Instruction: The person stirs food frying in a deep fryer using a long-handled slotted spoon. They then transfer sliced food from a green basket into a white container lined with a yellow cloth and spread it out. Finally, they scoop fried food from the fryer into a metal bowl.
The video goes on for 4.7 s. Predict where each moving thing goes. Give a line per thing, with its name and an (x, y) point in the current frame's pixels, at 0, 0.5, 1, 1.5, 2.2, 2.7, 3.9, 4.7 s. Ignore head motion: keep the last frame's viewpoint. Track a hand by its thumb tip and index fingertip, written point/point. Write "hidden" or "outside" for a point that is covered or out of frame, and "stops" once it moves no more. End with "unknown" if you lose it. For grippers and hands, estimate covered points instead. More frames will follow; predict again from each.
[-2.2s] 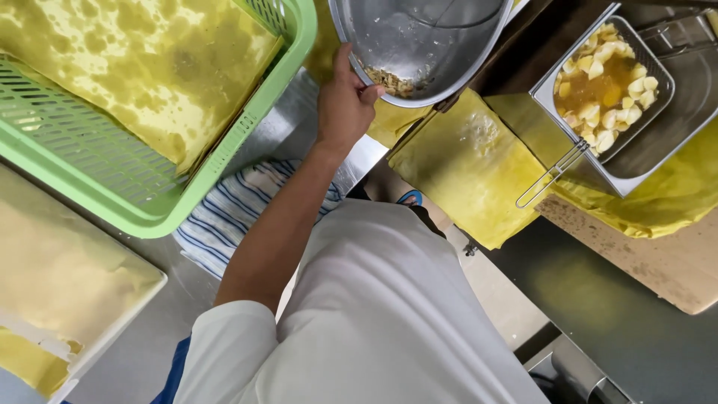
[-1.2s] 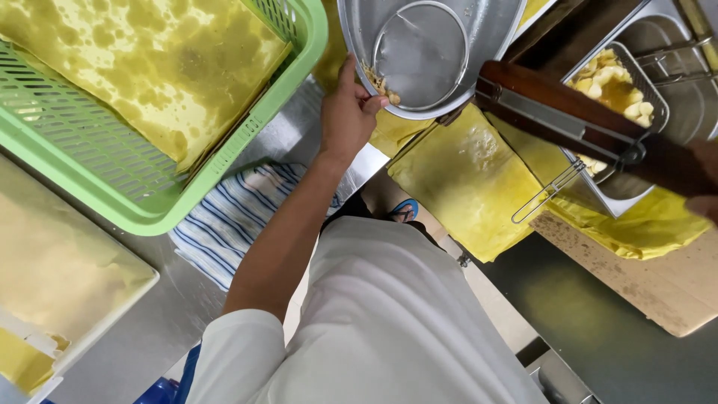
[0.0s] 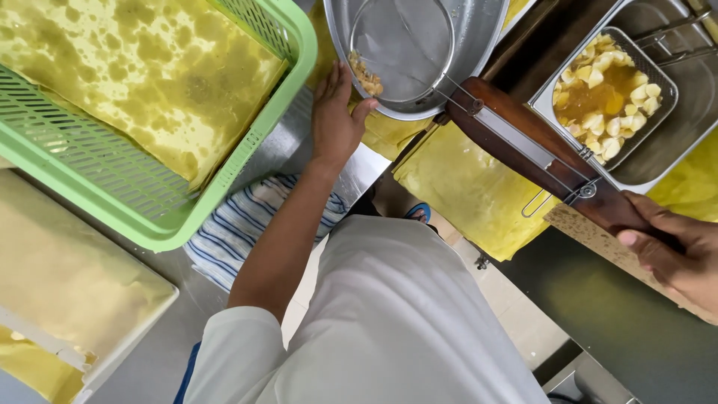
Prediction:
wire mesh skimmer with long wooden handle: (536, 150) (538, 156) (548, 130) (532, 126) (531, 160) (515, 175) (496, 342) (400, 287)
clump of fried food scraps: (366, 75) (369, 68) (399, 47) (372, 66) (370, 64) (381, 63) (456, 289) (348, 220)
left hand: (375, 98)/(344, 62) (367, 74)/(369, 66) (352, 80)/(335, 53) (359, 91)/(344, 68) (359, 80)/(346, 41) (357, 78)/(347, 46) (355, 298)/(347, 284) (300, 224)/(299, 225)
right hand: (627, 239)/(620, 192) (628, 244)/(622, 195) (624, 213)/(620, 169) (609, 204)/(613, 160) (618, 242)/(607, 201) (590, 257)/(581, 225) outside/(517, 386) (423, 344)/(425, 321)

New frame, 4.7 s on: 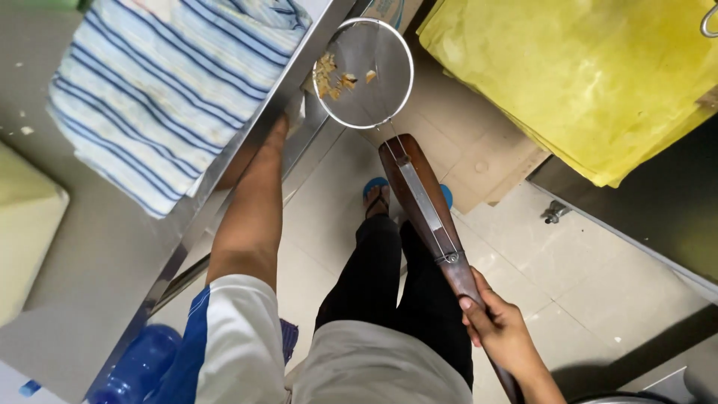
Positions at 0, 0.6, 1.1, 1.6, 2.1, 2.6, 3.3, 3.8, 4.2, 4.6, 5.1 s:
wire mesh skimmer with long wooden handle: (429, 213) (528, 311) outside outside outside outside hidden hidden hidden hidden hidden
clear plastic bag: hidden (318, 206) hidden outside outside outside outside outside outside outside outside
clump of fried food scraps: (331, 77) (413, 64) outside outside outside outside hidden hidden hidden hidden outside
left hand: (284, 129)/(287, 135) (290, 226)/(303, 224) outside outside outside outside outside outside outside (603, 47)/outside outside
right hand: (464, 302)/(470, 268) outside outside outside outside outside unknown

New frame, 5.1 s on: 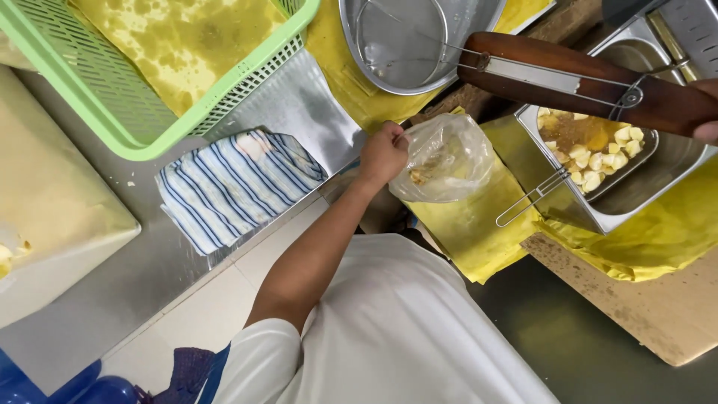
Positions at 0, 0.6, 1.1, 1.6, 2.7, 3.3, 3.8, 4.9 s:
wire mesh skimmer with long wooden handle: (548, 114) (533, 155) (554, 212) (529, 309) (418, 112) (401, 160) stops
clear plastic bag: (444, 159) (435, 183) (432, 163) (436, 172) (414, 214) (376, 269) (299, 230) hidden
clump of fried food scraps: (422, 175) (422, 198) hidden hidden hidden (373, 283) hidden hidden
left hand: (409, 140)/(403, 135) (403, 168)/(408, 166) (406, 145)/(409, 143) (417, 140)/(418, 144) (414, 210)/(419, 188) (367, 271)/(365, 249) (292, 235)/(280, 228) (320, 226)/(306, 194)

